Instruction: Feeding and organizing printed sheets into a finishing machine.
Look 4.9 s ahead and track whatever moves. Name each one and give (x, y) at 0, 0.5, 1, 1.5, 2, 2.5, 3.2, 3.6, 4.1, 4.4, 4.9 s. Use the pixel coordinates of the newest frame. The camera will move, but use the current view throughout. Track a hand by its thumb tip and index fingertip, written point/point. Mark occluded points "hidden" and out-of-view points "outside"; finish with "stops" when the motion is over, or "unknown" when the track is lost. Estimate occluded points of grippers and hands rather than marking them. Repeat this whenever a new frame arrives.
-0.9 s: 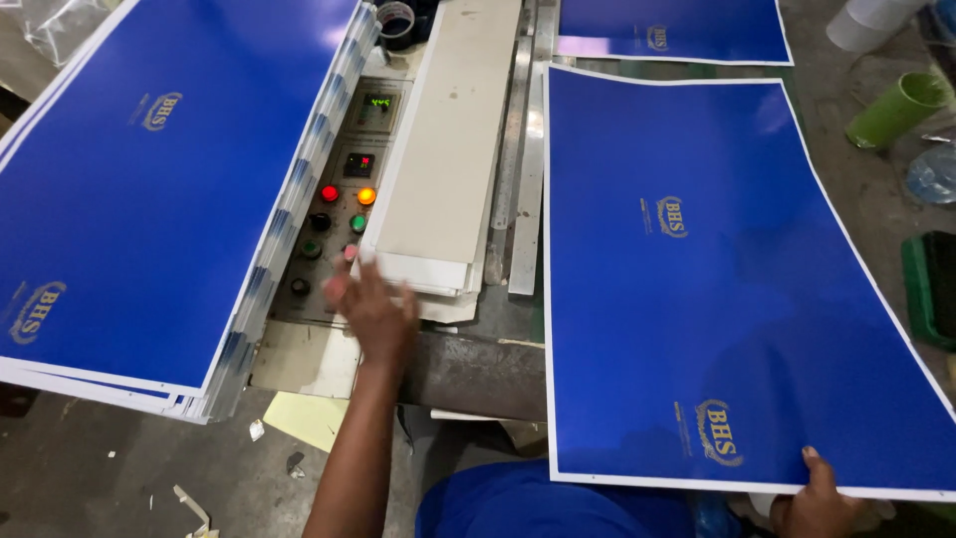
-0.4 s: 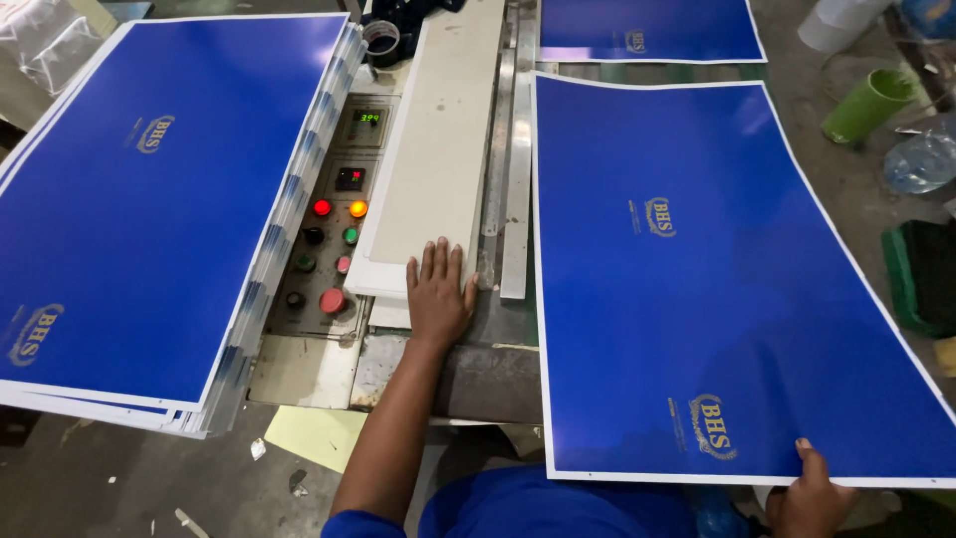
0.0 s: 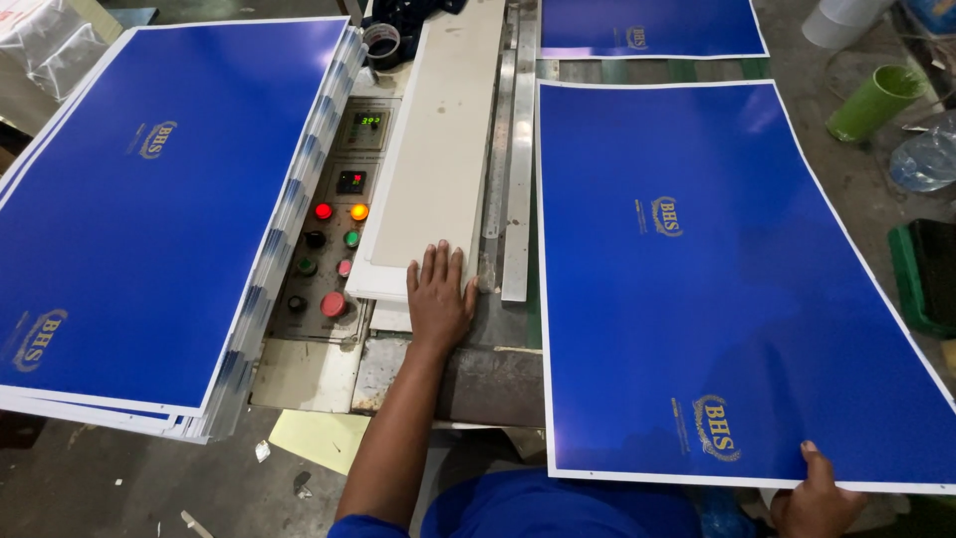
blue BHS printed sheet: (705, 284) (707, 283) (704, 285) (703, 285) (705, 284) (703, 283) (702, 282) (704, 279) (687, 208) (686, 189) (654, 148)
small black control knob: (296, 305) (296, 305) (296, 305) (296, 305) (296, 305) (296, 305) (296, 305) (296, 305) (296, 305) (296, 305) (272, 309)
left hand: (471, 280)/(455, 249) (471, 280)/(456, 249) (472, 280)/(457, 249) (471, 279)/(456, 250) (472, 279)/(456, 249) (470, 280)/(455, 249) (471, 279)/(454, 249) (473, 279)/(458, 249) (476, 277)/(458, 250) (394, 302)/(384, 285) (291, 319)/(265, 320)
right hand: (809, 452)/(821, 441) (805, 446)/(833, 429) (804, 445)/(840, 436) (804, 444)/(825, 429) (805, 444)/(831, 433) (804, 445)/(824, 431) (800, 444)/(827, 427) (807, 449)/(828, 432) (751, 332)/(758, 314) (744, 299)/(744, 295) (712, 350)/(716, 346)

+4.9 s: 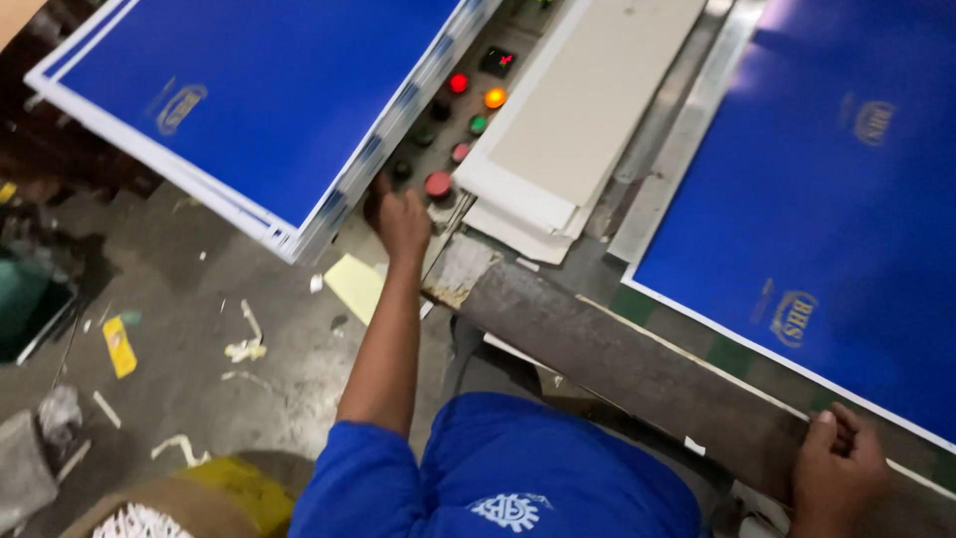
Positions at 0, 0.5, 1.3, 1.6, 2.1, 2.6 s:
blue BHS printed sheet: (276, 60) (276, 60) (276, 60) (276, 60) (276, 60) (346, 18)
small black control knob: (400, 170) (408, 168) (418, 170) stops
left hand: (412, 188)/(388, 178) (415, 194)/(393, 161) (423, 196)/(391, 163) (425, 196)/(393, 163) (351, 200)/(311, 168) (323, 209)/(303, 215)

